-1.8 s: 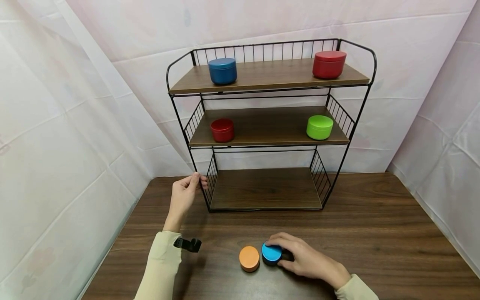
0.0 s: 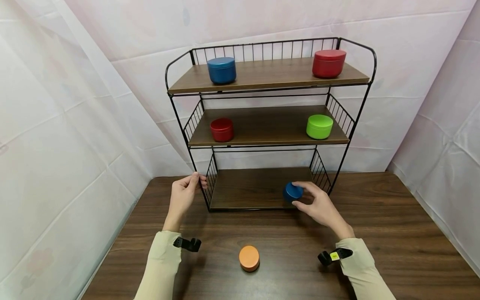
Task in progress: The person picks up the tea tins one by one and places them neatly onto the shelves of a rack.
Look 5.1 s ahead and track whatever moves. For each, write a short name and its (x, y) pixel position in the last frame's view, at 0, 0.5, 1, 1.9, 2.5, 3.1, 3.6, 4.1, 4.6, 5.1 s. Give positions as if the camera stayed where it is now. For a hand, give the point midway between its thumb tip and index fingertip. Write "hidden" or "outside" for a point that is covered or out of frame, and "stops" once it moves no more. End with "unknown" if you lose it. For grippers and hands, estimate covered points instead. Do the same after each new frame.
right hand: (287, 194) (290, 196) (290, 197) (291, 197) (289, 193) (271, 197) (250, 224) (244, 251) (243, 260) (242, 261)

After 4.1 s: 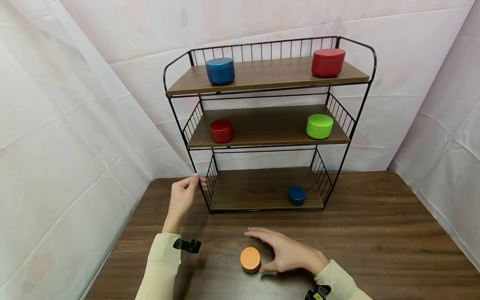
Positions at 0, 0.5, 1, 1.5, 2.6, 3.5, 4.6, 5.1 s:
small orange tea tin: (251, 259) (251, 259) (250, 261) (250, 262) (249, 262) (241, 240) (233, 217) (232, 210)
right hand: (245, 253) (244, 261) (243, 262) (243, 263) (243, 262) (235, 242) (227, 217) (226, 211)

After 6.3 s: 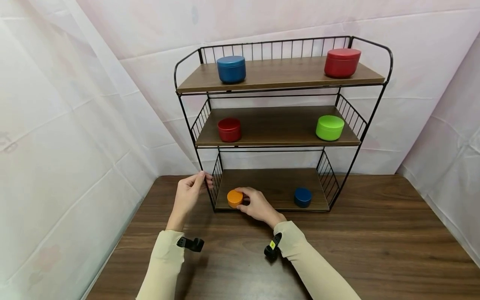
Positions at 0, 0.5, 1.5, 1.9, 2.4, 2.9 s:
left hand: (200, 176) (201, 176) (196, 191) (195, 193) (191, 194) (189, 197)
right hand: (229, 199) (232, 197) (260, 202) (270, 202) (285, 206) (314, 221)

